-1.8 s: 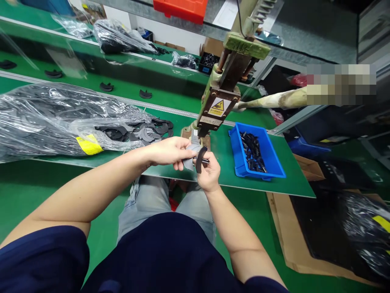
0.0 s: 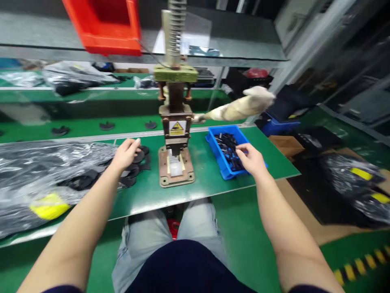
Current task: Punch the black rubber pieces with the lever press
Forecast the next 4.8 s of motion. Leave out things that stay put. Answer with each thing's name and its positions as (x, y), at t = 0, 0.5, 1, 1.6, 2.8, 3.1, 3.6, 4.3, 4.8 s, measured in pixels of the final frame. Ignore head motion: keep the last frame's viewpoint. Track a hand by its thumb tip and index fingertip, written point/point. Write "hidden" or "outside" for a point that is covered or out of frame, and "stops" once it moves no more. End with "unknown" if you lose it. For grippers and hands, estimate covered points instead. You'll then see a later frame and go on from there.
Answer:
cloth-wrapped press lever: (235, 109) (235, 109) (235, 109) (235, 109) (235, 109) (237, 114) (218, 149) (209, 151) (209, 151)
thin black strip: hidden hidden (237, 157) (171, 202) (154, 196) (168, 167) (175, 165) stops
left hand: (143, 141)/(142, 146) (146, 189)/(145, 188) (142, 183)/(145, 187) (162, 197)/(161, 190) (167, 188)/(168, 180) (170, 161)/(166, 159) (173, 162)/(175, 161) (120, 163)/(115, 161) (128, 167)/(119, 166)
right hand: (238, 151)/(237, 150) (227, 160)/(229, 157) (232, 152)/(236, 150) (184, 195)/(183, 190) (205, 170)/(206, 160) (295, 96)/(260, 76) (216, 169)/(221, 171) (207, 183)/(211, 185) (207, 182)/(211, 185)

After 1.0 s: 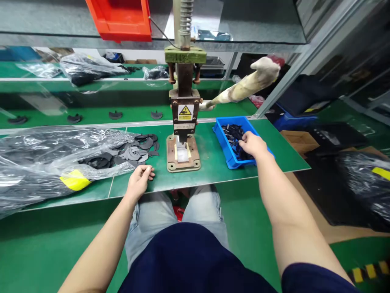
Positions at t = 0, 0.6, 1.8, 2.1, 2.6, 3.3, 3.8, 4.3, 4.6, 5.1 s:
cloth-wrapped press lever: (243, 89) (243, 89) (243, 89) (242, 89) (223, 127) (215, 134) stops
thin black strip: (242, 144) (177, 175) (164, 167) (175, 147) (182, 146) (180, 145) (180, 145) (180, 145) (180, 145) hidden
black crescent rubber piece: hidden hidden hidden hidden hidden hidden (132, 150) (142, 140) (170, 145) (178, 147)
left hand: (150, 165)/(153, 170) (169, 178)/(168, 173) (173, 170)/(174, 164) (176, 147)/(173, 145) (179, 148)/(181, 148) (130, 148)/(125, 146) (138, 152)/(129, 151) (151, 140)/(146, 140) (176, 143)/(169, 146) (183, 143)/(179, 145)
right hand: (238, 141)/(242, 139) (189, 177)/(188, 174) (210, 153)/(211, 142) (297, 61)/(266, 46) (220, 145)/(225, 149) (211, 163)/(215, 165) stops

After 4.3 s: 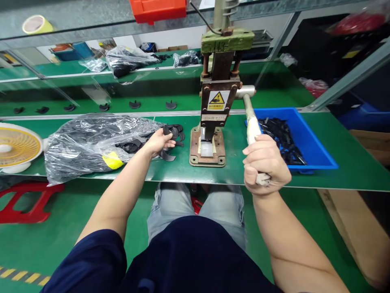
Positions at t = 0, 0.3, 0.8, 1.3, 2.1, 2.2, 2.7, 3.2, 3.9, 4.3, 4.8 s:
black crescent rubber piece: (168, 132) (195, 139) (202, 142) stops
black crescent rubber piece: hidden hidden hidden hidden (167, 152) (167, 153) (176, 146) (190, 140) (199, 138) stops
left hand: (176, 132)/(171, 132) (202, 137)/(194, 140) (209, 137)/(204, 139) unknown

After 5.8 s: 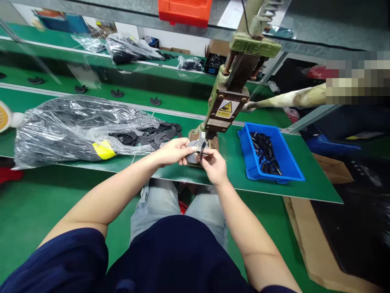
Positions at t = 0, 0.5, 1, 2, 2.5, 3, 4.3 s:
black crescent rubber piece: (202, 151) (207, 160) (203, 155) hidden hidden hidden hidden
black crescent rubber piece: (194, 149) (198, 159) (198, 158) (179, 103) stops
left hand: (200, 148)/(190, 151) (206, 153)/(192, 156) (204, 156)/(196, 152) (187, 119)/(185, 119) (168, 160)/(168, 155) (180, 159)/(180, 155) (201, 175)/(203, 168)
right hand: (201, 158)/(202, 153) (202, 160)/(201, 158) (201, 162)/(199, 161) (259, 164)/(258, 158) (260, 149)/(264, 145) unknown

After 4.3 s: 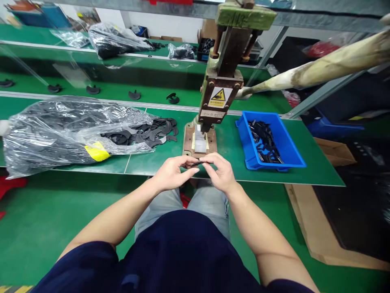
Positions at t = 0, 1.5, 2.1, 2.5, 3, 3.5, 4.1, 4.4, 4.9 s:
cloth-wrapped press lever: (311, 73) (311, 73) (264, 121) (250, 127) stops
thin black strip: (199, 163) (197, 137) (202, 137) (202, 136) (202, 136) (202, 136) hidden hidden hidden
black crescent rubber piece: hidden hidden hidden hidden (159, 140) (185, 134) (197, 136) (198, 136) (202, 136)
left hand: (198, 170)/(199, 162) (196, 138)/(193, 137) (199, 138)/(200, 138) (170, 136)/(170, 133) (159, 146)/(156, 139) (188, 133)/(180, 136) (203, 136)/(195, 137) (205, 136)/(199, 137) (162, 132)/(155, 129)
right hand: (205, 166)/(200, 161) (387, 98)/(327, 76) (262, 146)/(261, 156) (242, 159)/(244, 166) stops

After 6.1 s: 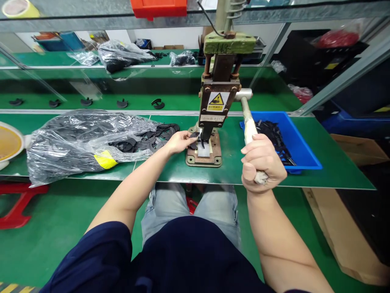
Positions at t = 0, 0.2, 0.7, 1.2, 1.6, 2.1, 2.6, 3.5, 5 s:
cloth-wrapped press lever: (250, 130) (250, 130) (250, 129) (249, 129) (269, 120) (311, 70) stops
black crescent rubber piece: (203, 142) (203, 142) (203, 142) (203, 142) (201, 141) (194, 151) (195, 166) hidden hidden
black crescent rubber piece: (193, 137) (194, 136) (196, 137) (196, 137) (195, 141) (183, 151) (184, 166) (178, 136) (175, 103)
left hand: (198, 139)/(192, 141) (198, 138)/(192, 140) (200, 138)/(192, 140) (200, 139)/(192, 141) (199, 139)/(194, 141) (194, 146)/(184, 151) (199, 159)/(185, 162) (184, 133)/(178, 140) (183, 152)/(180, 160)
right hand: (243, 162)/(247, 170) (243, 162)/(247, 170) (246, 163)/(247, 169) (247, 163)/(247, 168) (274, 137)/(281, 129) (203, 157)/(205, 149) (197, 166)/(196, 162) (210, 164)/(211, 151) (258, 141)/(262, 137)

